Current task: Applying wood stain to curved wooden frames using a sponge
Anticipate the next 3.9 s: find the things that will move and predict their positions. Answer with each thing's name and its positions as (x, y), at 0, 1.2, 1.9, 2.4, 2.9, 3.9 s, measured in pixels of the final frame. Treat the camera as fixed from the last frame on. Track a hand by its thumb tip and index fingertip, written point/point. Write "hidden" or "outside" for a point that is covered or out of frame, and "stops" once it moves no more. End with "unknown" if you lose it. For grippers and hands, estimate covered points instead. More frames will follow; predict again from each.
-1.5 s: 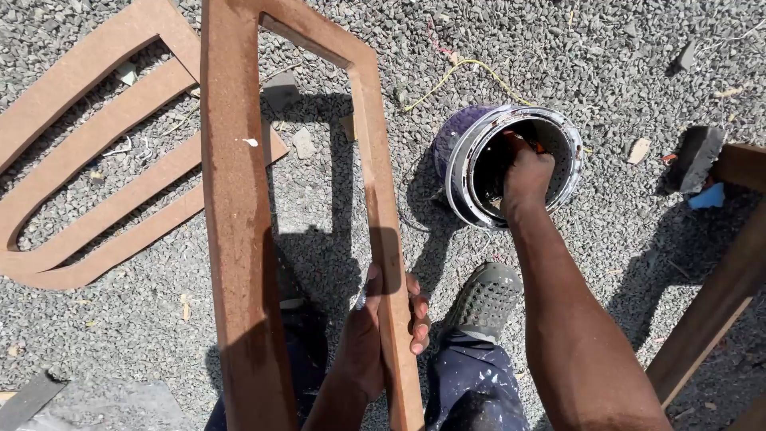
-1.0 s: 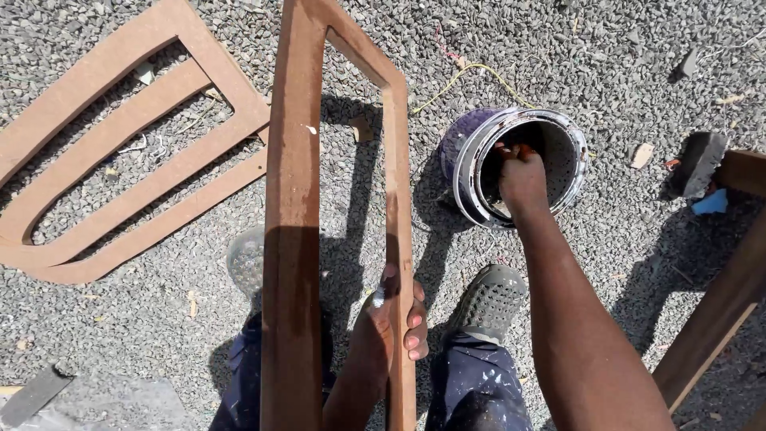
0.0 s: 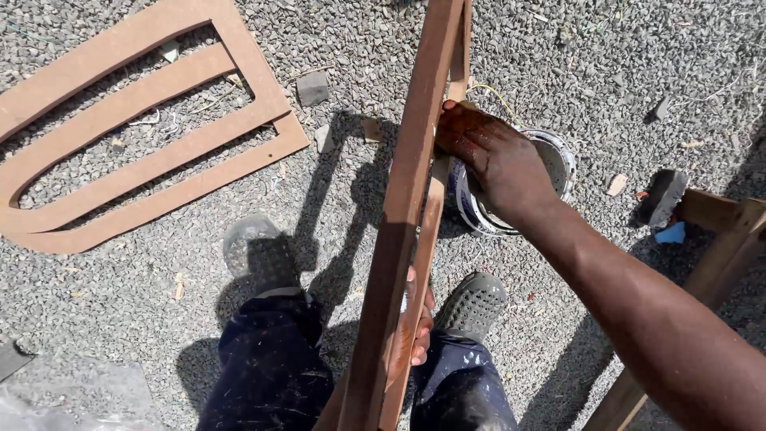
curved wooden frame: (407, 221) (455, 203) (450, 194) (476, 197) (411, 209) (338, 247)
yellow-green sponge: (452, 120) (537, 127) (475, 204) (478, 131) (458, 179) (439, 104)
left hand: (408, 290)/(438, 306) (424, 294)/(454, 328) (425, 300)/(443, 315) (444, 312)/(452, 304) (418, 284)/(457, 318) (394, 278)/(420, 332)
right hand: (461, 155)/(442, 137) (562, 138)/(550, 108) (468, 183)/(461, 182) (482, 123)/(485, 119) (457, 169)/(477, 173) (463, 128)/(437, 96)

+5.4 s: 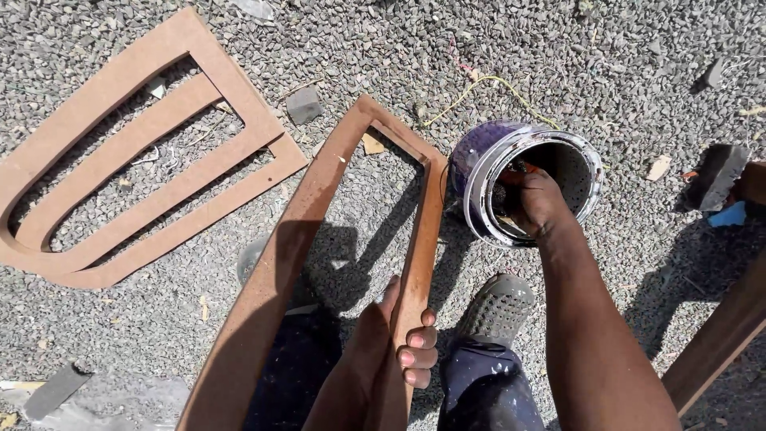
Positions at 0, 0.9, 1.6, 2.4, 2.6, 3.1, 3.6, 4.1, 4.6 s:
yellow-green sponge: hidden hidden (545, 154) (425, 173) (413, 132) (418, 164) (422, 169) stops
left hand: (395, 276)/(423, 317) (387, 279)/(418, 323) (384, 289)/(418, 323) (377, 300)/(390, 298) (381, 301)/(398, 296) (377, 297)/(397, 297) (378, 298)/(395, 292) (381, 296)/(397, 291) (383, 297)/(400, 296)
right hand: (506, 179)/(503, 169) (532, 160)/(535, 168) (536, 161)/(549, 142) (434, 178)/(442, 180) (421, 135)/(422, 124) (427, 177)/(434, 170) (420, 171)/(431, 192) (420, 178)/(430, 189) (433, 184)/(435, 181)

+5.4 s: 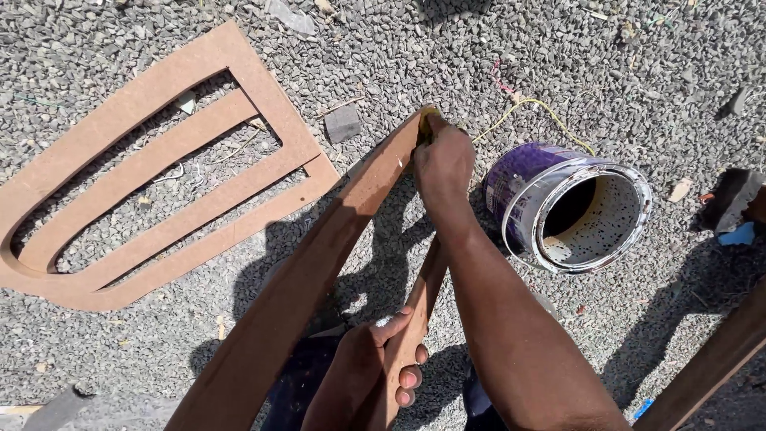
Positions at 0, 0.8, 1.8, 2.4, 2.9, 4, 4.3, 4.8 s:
curved wooden frame: (341, 275) (342, 276) (345, 277) (348, 283) (370, 272) (451, 419) (435, 427) (415, 398)
yellow-green sponge: (427, 119) (438, 158) (461, 135) (455, 152) (449, 166) (753, 327) (716, 299) (600, 320)
left hand: (403, 312)/(422, 332) (400, 310)/(420, 320) (402, 309)/(422, 336) (402, 314)/(417, 308) (425, 315)/(434, 303) outside outside outside
right hand: (435, 144)/(434, 120) (446, 164)/(447, 159) (444, 145)/(468, 134) (454, 184)/(463, 193) (459, 177)/(445, 181) (661, 331)/outside (675, 347)/(722, 325) (566, 358)/(595, 346)

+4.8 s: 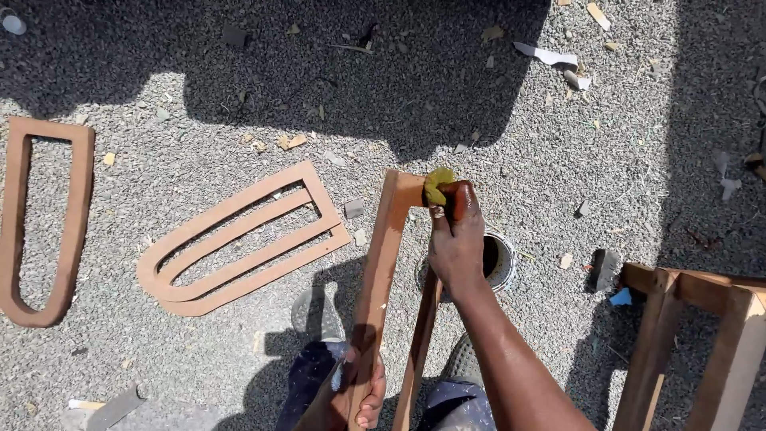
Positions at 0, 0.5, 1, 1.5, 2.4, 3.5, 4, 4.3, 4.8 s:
curved wooden frame: (397, 299) (400, 287) (372, 288) (310, 213) (351, 239) (348, 235) (339, 245) (351, 244) (353, 237)
yellow-green sponge: (438, 186) (364, 302) (398, 179) (406, 211) (423, 221) (416, 256) (445, 306) (416, 218) (429, 225)
left hand: (349, 351)/(373, 376) (336, 338)/(366, 381) (341, 266)/(378, 260) (320, 238)/(323, 244) (332, 305)/(339, 289) (330, 252)/(327, 258) (288, 221)/(295, 234) (296, 230)/(303, 240) (271, 244)/(285, 253)
right hand: (434, 204)/(440, 196) (371, 330)/(368, 317) (388, 197)/(394, 171) (406, 213)/(416, 195) (426, 218)/(425, 215) (419, 243)/(418, 246) (437, 299)/(441, 301) (408, 223)/(415, 222) (426, 235)/(430, 239)

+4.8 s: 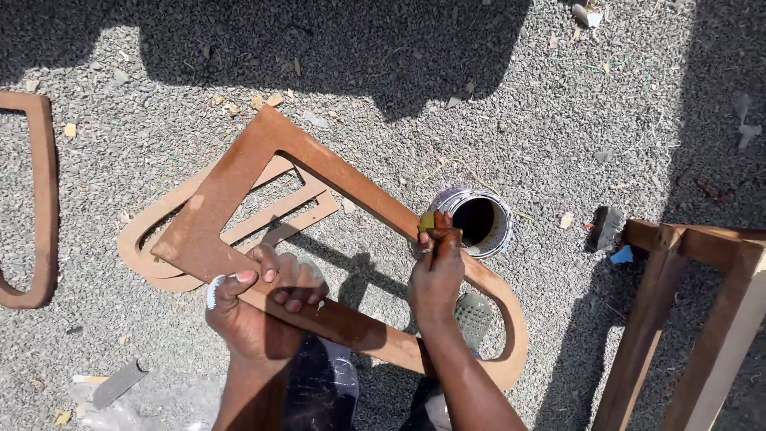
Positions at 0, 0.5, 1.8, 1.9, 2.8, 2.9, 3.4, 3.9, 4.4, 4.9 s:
curved wooden frame: (341, 257) (304, 225) (323, 163) (330, 158) (352, 162) (355, 164) (364, 163) (368, 162) stops
yellow-green sponge: (429, 224) (462, 234) (476, 201) (473, 201) hidden hidden hidden hidden (482, 199) (432, 185)
left hand: (245, 274)/(263, 281) (205, 268)/(224, 275) (322, 240)/(361, 230) (314, 232)/(366, 225) (322, 225)/(378, 215) (324, 225)/(380, 215) (331, 225)/(384, 218) (332, 224)/(386, 218) (332, 222)/(386, 220) (357, 220)/(388, 223)
right hand: (426, 235)/(430, 240) (467, 260)/(473, 223) (476, 205)/(484, 207) (475, 216)/(477, 209) (481, 201)/(480, 195) (478, 195)/(475, 201) (480, 189)/(481, 204) (481, 190)/(483, 203) (483, 209)/(482, 189) (436, 186)/(441, 169)

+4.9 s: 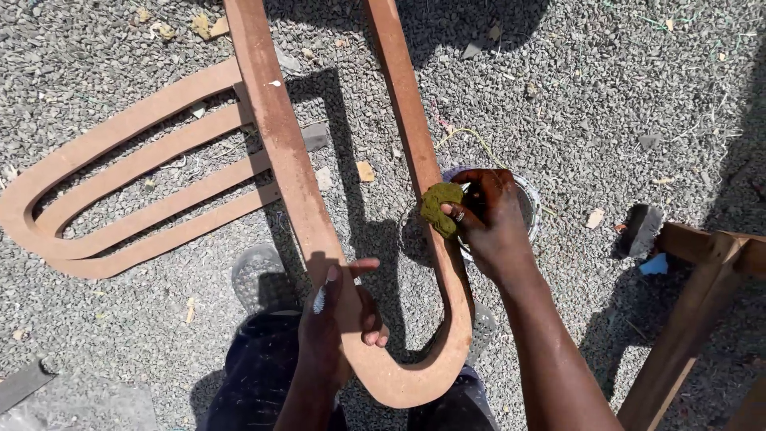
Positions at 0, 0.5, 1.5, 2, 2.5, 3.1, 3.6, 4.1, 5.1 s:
curved wooden frame: (357, 180) (332, 189) (294, 188) (297, 186) (415, 202) (468, 195) (469, 210) (392, 230) (408, 225)
yellow-green sponge: (440, 207) (456, 290) (470, 297) (424, 340) (400, 387) (407, 336) (406, 264) (480, 312) (476, 203)
left hand: (332, 267)/(377, 265) (317, 266)/(356, 257) (336, 290)/(340, 266) (347, 279)/(356, 287) (333, 283)/(398, 248) (385, 291)/(423, 312) (385, 299)/(409, 277) (436, 309)/(429, 244) (457, 336)/(450, 291)
right hand: (445, 209)/(454, 185) (452, 317)/(467, 309) (463, 318)/(475, 320) (433, 391)/(432, 367) (390, 418)/(403, 414) (396, 370)/(404, 346) (396, 298)/(399, 275) (488, 318)/(491, 318) (507, 190)/(498, 191)

